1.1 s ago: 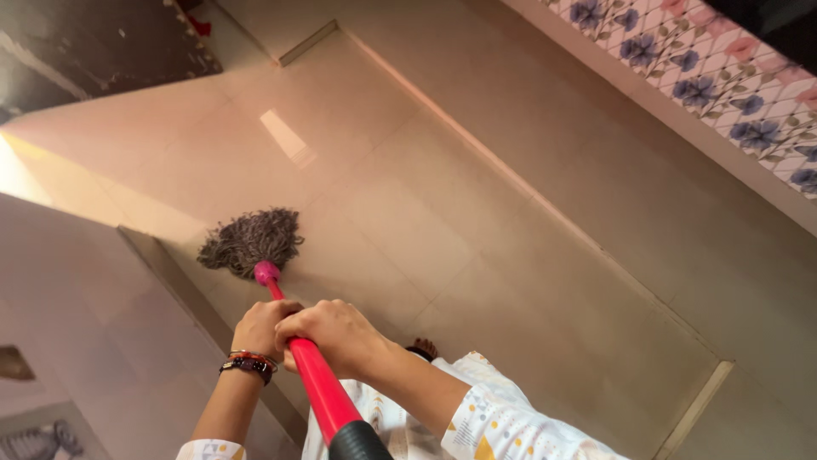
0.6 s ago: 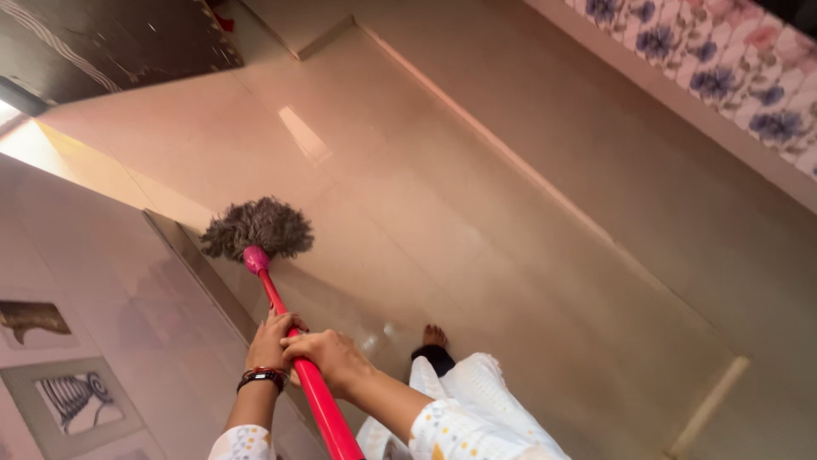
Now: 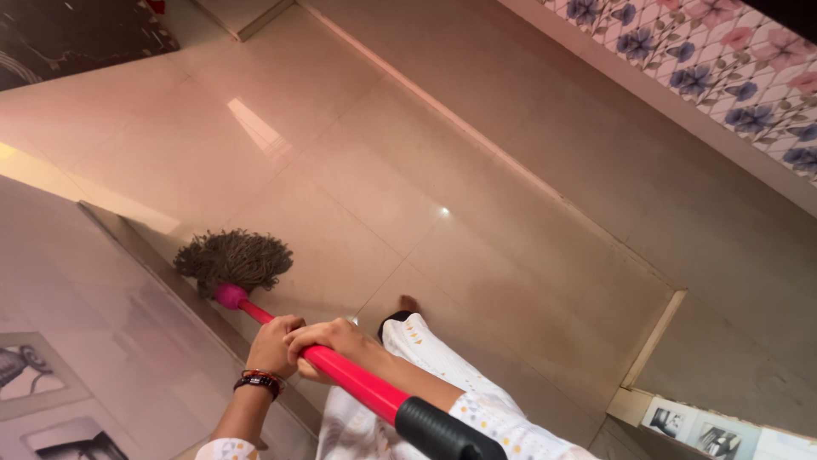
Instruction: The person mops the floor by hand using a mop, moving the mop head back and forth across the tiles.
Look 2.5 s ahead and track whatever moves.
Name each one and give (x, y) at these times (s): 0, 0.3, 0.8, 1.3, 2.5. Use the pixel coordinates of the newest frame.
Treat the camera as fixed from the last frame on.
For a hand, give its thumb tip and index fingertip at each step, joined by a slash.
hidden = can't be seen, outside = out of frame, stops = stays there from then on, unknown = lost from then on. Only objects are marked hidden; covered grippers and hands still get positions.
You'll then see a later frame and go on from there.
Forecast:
red-handled mop with gray string head: (271, 322) (250, 352) (298, 365) (274, 389) outside
left hand: (305, 339)/(303, 336) (282, 376)/(283, 370) (337, 384)/(335, 373) (295, 395)/(292, 367) outside
right hand: (300, 364)/(295, 358) (289, 413)/(278, 400) (346, 418)/(333, 408) (286, 453)/(276, 444) outside

